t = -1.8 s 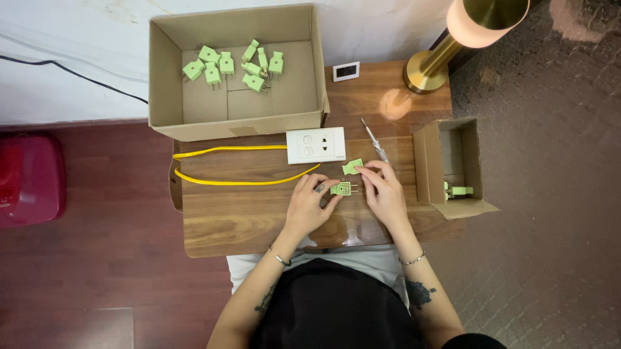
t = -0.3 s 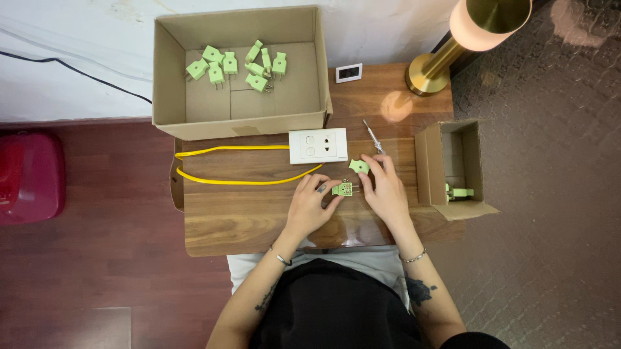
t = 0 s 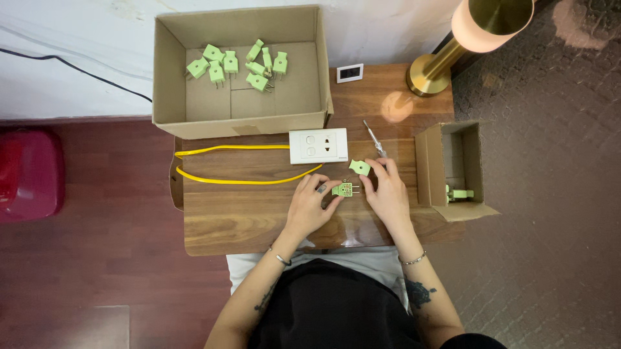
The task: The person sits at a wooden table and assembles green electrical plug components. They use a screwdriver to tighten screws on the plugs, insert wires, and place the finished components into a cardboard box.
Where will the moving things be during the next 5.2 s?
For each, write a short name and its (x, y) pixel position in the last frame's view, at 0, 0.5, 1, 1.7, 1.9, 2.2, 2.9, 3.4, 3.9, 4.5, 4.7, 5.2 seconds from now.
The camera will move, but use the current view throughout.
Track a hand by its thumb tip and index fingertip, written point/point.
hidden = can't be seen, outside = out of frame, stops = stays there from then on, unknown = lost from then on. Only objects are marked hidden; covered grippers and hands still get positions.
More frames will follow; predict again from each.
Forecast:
green plug cover: (360, 168) (354, 181) (345, 189) (344, 190) (344, 192) (345, 192) (345, 192) (345, 192) (343, 191) (344, 191) stops
left hand: (341, 197)/(340, 184) (341, 198)/(341, 178) (339, 200)/(340, 177) (341, 200)/(341, 181) (340, 198)/(338, 187) (340, 197)/(339, 190) (341, 198)/(344, 187) (337, 193)/(340, 185) (328, 187)/(327, 183) (327, 188)/(324, 185) (337, 192)/(334, 191) (343, 195)/(342, 191)
right hand: (362, 179)/(366, 162) (356, 191)/(357, 175) (349, 198)/(348, 182) (349, 198)/(346, 184) (349, 199)/(346, 186) (350, 196)/(349, 188) (348, 199)/(352, 195) (349, 199)/(352, 196) (348, 198)/(351, 194) stops

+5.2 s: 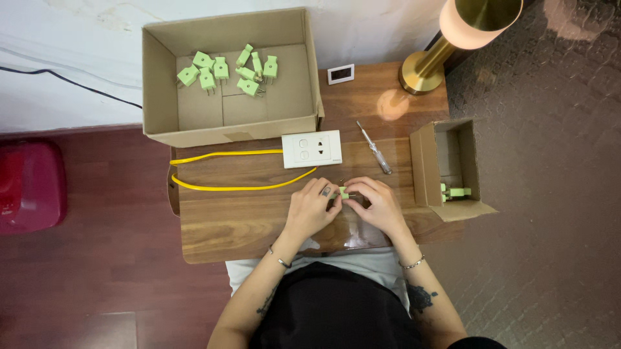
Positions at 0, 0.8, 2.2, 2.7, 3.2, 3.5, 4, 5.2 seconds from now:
green plug body with metal prongs: (343, 193) (342, 194) (342, 196) (332, 179) stops
green plug cover: (343, 192) (342, 193) (342, 195) (332, 179) stops
clear-handled screwdriver: (375, 148) (375, 148) (375, 148) (375, 148) (375, 148) (375, 148) (375, 148) (367, 164)
left hand: (337, 198)/(336, 194) (339, 199)/(336, 194) (335, 203)/(339, 194) (333, 187)/(333, 181) stops
right hand: (344, 200)/(345, 194) (345, 199)/(346, 192) (355, 192)/(352, 182) (345, 184)/(342, 181) (343, 179)/(344, 180) (344, 180)/(343, 181) (334, 182)/(333, 183) (370, 174)/(375, 172)

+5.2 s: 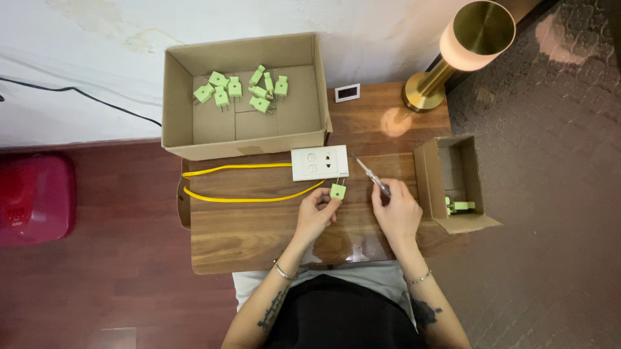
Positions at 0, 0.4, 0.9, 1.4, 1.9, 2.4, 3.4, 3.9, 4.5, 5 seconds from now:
clear-handled screwdriver: (374, 178) (379, 208) (366, 215) (361, 213) (362, 209) (357, 209) (360, 207) stops
right hand: (377, 189)/(382, 186) (383, 215)/(383, 210) (370, 222)/(369, 218) (362, 221)/(363, 215) (364, 213)/(365, 204) (364, 220)/(360, 217) (363, 216)/(361, 202) (362, 215)/(360, 198) (364, 213)/(362, 197) (362, 208)/(362, 197)

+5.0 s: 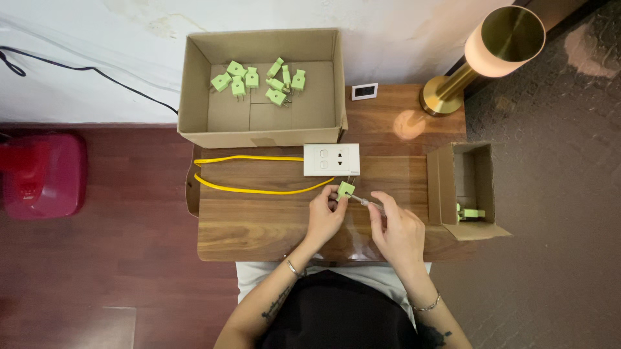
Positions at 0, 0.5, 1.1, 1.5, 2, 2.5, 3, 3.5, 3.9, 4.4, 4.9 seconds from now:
right hand: (371, 209)/(372, 197) (374, 215)/(370, 199) (369, 217)/(372, 212) (368, 211)/(371, 205) (370, 211)/(372, 207) (372, 214)/(373, 208) (373, 214)/(373, 210) (365, 213)/(373, 215) (364, 216)/(373, 209) (366, 217)/(370, 215) (362, 214)/(371, 215)

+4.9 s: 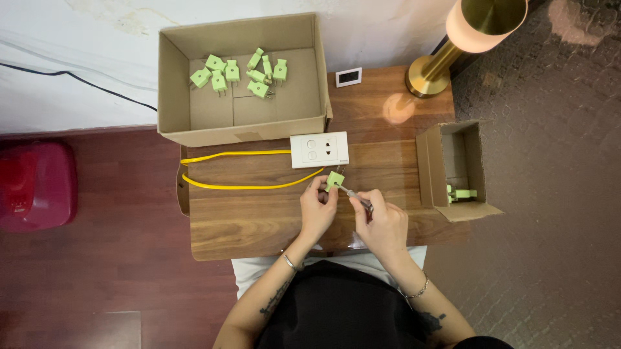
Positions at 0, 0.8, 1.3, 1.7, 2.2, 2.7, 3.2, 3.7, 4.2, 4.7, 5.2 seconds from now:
green plug body with metal prongs: (335, 180) (338, 179) (339, 181) (339, 182) (338, 182) (337, 179) (339, 186) (344, 185) (415, 177) hidden hidden
green plug cover: (335, 180) (338, 179) (339, 181) (339, 182) (338, 182) (337, 179) (339, 186) (344, 185) (417, 177) hidden hidden
clear-handled screwdriver: (356, 197) (361, 196) (361, 195) (361, 195) (362, 195) (381, 183) (370, 161) stops
left hand: (333, 189)/(333, 181) (337, 189)/(336, 181) (337, 190)/(337, 182) (338, 191)/(336, 183) (339, 191)/(336, 182) (336, 188)/(335, 180) (337, 190)/(337, 187) (343, 191)/(342, 185) (417, 188)/(410, 177) (464, 170)/(474, 168) (467, 164)/(463, 168)
right hand: (353, 201)/(362, 201) (360, 202)/(364, 198) (361, 201)/(365, 198) (362, 200)/(367, 199) (363, 196)/(368, 196) (385, 184)/(390, 184) (373, 174)/(381, 172) (371, 172)/(380, 158) (374, 172)/(382, 152) (380, 168)/(386, 157) (382, 168)/(387, 157)

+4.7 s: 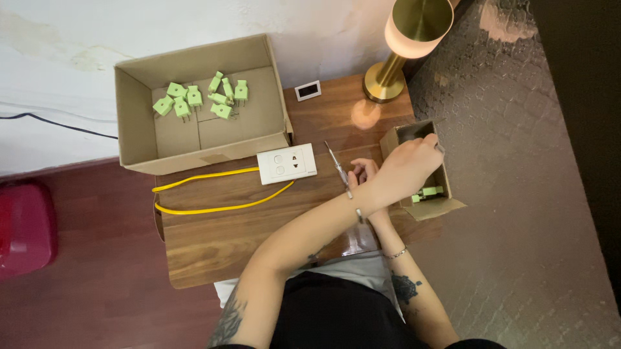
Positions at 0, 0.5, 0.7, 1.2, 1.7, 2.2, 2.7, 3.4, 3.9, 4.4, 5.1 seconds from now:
green two-prong plug: (241, 91) (241, 91) (241, 91) (241, 91) (241, 91) (241, 91) (242, 96) (244, 102) (249, 109) (244, 100) (312, 200)
left hand: (421, 164)/(430, 161) (432, 157)/(430, 161) (429, 167)/(426, 157) (429, 178)/(429, 171) (432, 179)/(435, 177) (401, 149)/(400, 152) (235, 96)/(236, 88) (238, 112)/(233, 94) (236, 107)/(238, 103) (239, 110)/(233, 98) (307, 207)/(306, 206)
right hand: (349, 172)/(353, 161) (350, 172)/(353, 161) (351, 172)/(352, 161) (350, 171)/(350, 161) (363, 168)/(362, 162) (364, 169)/(363, 161) (361, 168)/(358, 165) (359, 169)/(355, 166) stops

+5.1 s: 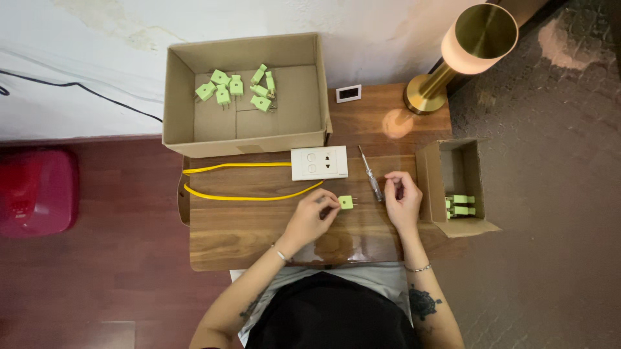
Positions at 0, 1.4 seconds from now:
left hand: (338, 209)/(338, 208) (345, 205)/(340, 193)
right hand: (390, 181)/(387, 178) (370, 184)/(379, 182)

